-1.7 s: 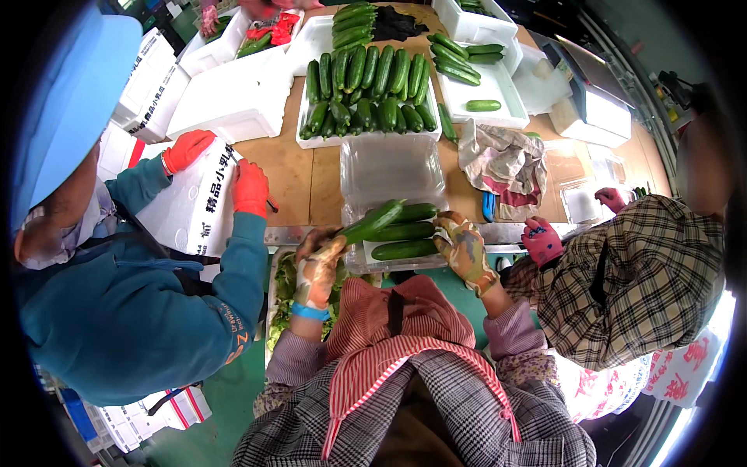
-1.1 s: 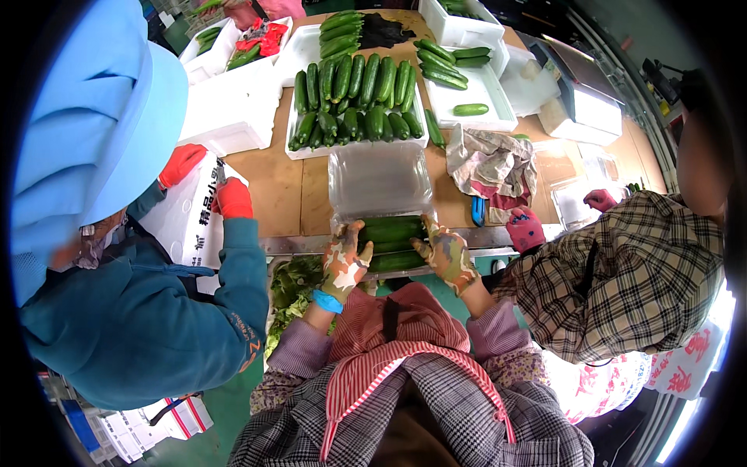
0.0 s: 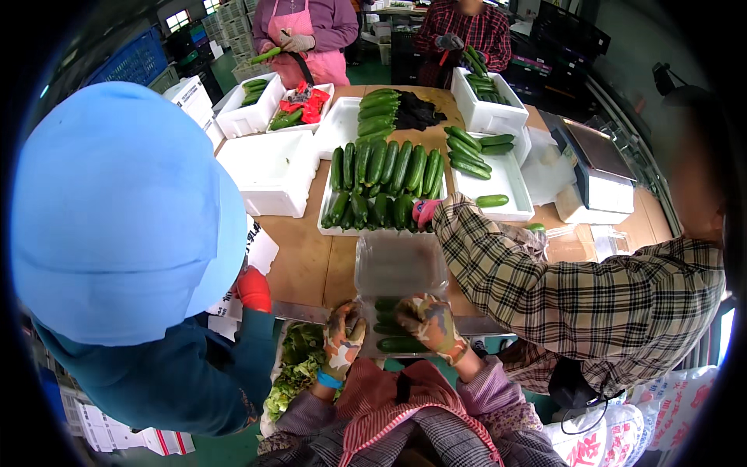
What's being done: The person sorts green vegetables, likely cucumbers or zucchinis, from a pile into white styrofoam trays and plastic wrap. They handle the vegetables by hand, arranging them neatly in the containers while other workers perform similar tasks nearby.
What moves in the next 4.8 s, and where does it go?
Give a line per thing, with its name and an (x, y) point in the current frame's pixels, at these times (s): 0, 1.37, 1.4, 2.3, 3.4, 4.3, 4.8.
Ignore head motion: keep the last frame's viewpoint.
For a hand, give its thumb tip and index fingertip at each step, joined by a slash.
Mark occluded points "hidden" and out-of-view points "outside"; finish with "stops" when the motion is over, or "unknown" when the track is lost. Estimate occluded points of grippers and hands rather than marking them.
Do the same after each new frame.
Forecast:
green cucumber: (391, 315) (352, 312) (351, 320) (345, 354) (408, 313) stops
left hand: (362, 322)/(350, 307) (357, 306)/(324, 283) (347, 308)/(325, 289) (310, 345)/(336, 344) (364, 333)/(356, 315) (366, 312)/(354, 307) (360, 309)/(354, 301)
right hand: (402, 320)/(401, 307) (370, 345)/(366, 309) (367, 351)/(364, 316) (372, 374)/(361, 364) (448, 328)/(458, 314) (448, 318)/(457, 314) (457, 318)/(458, 294)

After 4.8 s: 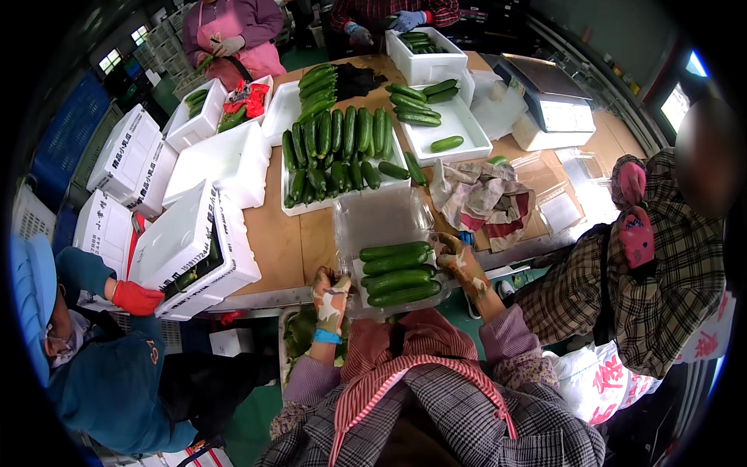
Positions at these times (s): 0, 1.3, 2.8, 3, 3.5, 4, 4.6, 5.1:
clear plastic clamshell with cucumbers: (389, 255) (528, 83) (551, 76) (551, 76) (551, 76) (551, 76) hidden hidden
green cucumber: (394, 263) (534, 77) hidden hidden hidden hidden hidden hidden
white paper liner sheet: hidden hidden (531, 99) (517, 100) (404, 242) (388, 282) (398, 251) (404, 268)
thin white paper sheet: hidden hidden hidden hidden (438, 239) (395, 234) (421, 226) (447, 205)
left hand: (345, 275)/(338, 269) (510, 81)/(502, 70) (334, 215)/(338, 208) (329, 236)/(337, 227) (367, 264)/(377, 253) (362, 283)/(366, 262) (400, 277)/(395, 271) (384, 269)/(384, 261)
right hand: (441, 261)/(438, 238) (528, 257)/(520, 251) (529, 124)/(533, 112) (533, 128)/(535, 118) (462, 275)/(457, 260) (436, 288)/(432, 268) (448, 246)/(441, 241) (470, 222)/(479, 204)

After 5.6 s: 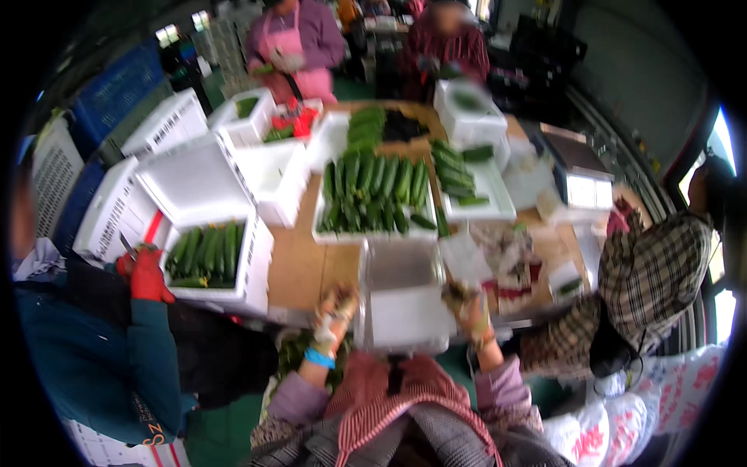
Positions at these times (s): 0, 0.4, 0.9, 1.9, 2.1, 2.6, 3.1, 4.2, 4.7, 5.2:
long dark green cucumber: hidden hidden hidden (410, 183) (389, 191) (396, 190) (352, 226) (362, 369) (360, 373) (369, 375)
dark green cucumber: hidden hidden hidden hidden hidden (408, 188) (362, 250) (352, 393) (353, 395) (378, 400)
left hand: (343, 297)/(347, 289) (379, 344)/(373, 323) (411, 362)/(408, 341) (386, 327)/(387, 314) (382, 339)/(372, 320) (373, 329)/(366, 316) (361, 277)/(372, 256) (365, 396)/(354, 360) (364, 402)/(351, 366) (383, 402)/(373, 370)
right hand: (446, 296)/(449, 285) (439, 310)/(440, 301) (438, 316)/(455, 283) (400, 175)/(413, 149) (387, 173)/(394, 148) (396, 171)/(406, 159) (368, 211)/(378, 187) (359, 341)/(352, 338) (369, 380)/(354, 358) (355, 360)/(346, 355)

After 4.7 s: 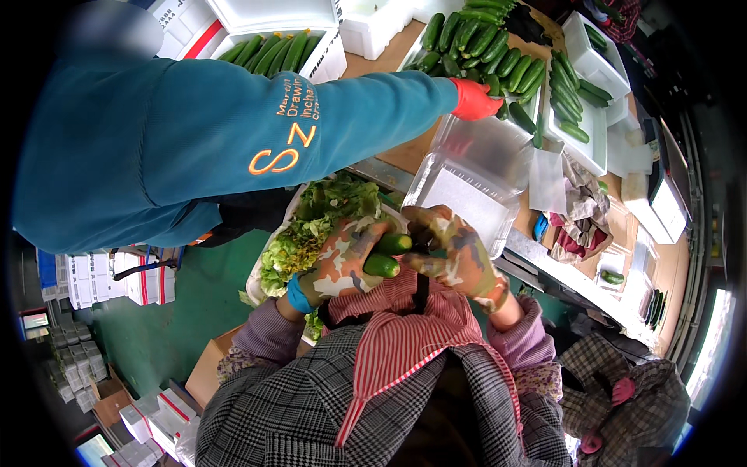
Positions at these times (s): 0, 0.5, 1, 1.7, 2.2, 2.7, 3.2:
long dark green cucumber: (391, 244) (400, 249) (410, 255) (401, 162) (364, 11) stops
dark green cucumber: (379, 266) (404, 284) (399, 275) (378, 179) (345, 192) (380, 185) (391, 224)
left hand: (389, 279)/(393, 229) (408, 287)/(413, 245) (408, 284)/(413, 234) (385, 166)/(385, 144) (352, 168)/(353, 161) (401, 191)/(393, 175) (390, 237)/(389, 204)
right hand: (410, 254)/(404, 220) (400, 224)/(393, 214) (428, 209)/(422, 190) (431, 155)/(417, 173) (381, 11)/(379, 21) (411, 181)/(397, 161) (410, 226)/(402, 214)

